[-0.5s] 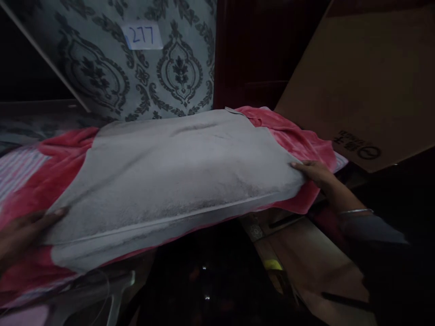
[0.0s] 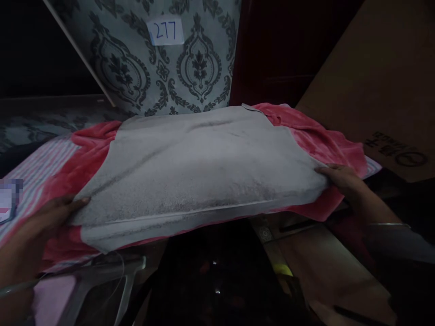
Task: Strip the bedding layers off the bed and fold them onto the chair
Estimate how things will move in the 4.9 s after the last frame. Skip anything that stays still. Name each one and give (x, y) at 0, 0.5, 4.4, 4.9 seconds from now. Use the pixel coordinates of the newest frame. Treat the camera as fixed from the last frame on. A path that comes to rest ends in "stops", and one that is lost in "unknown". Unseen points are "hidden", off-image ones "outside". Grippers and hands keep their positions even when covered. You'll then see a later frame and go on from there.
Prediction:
grey fleece pillow towel: (207, 168) (209, 168) (211, 166) (216, 170)

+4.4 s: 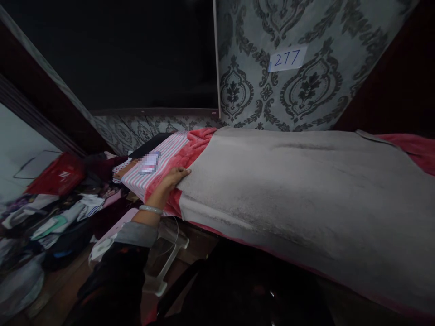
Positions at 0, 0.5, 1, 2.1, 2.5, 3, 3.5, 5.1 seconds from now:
grey fleece pillow towel: (292, 186) (300, 193) (311, 202) (274, 189) (276, 189) (281, 190) (280, 194) (276, 177)

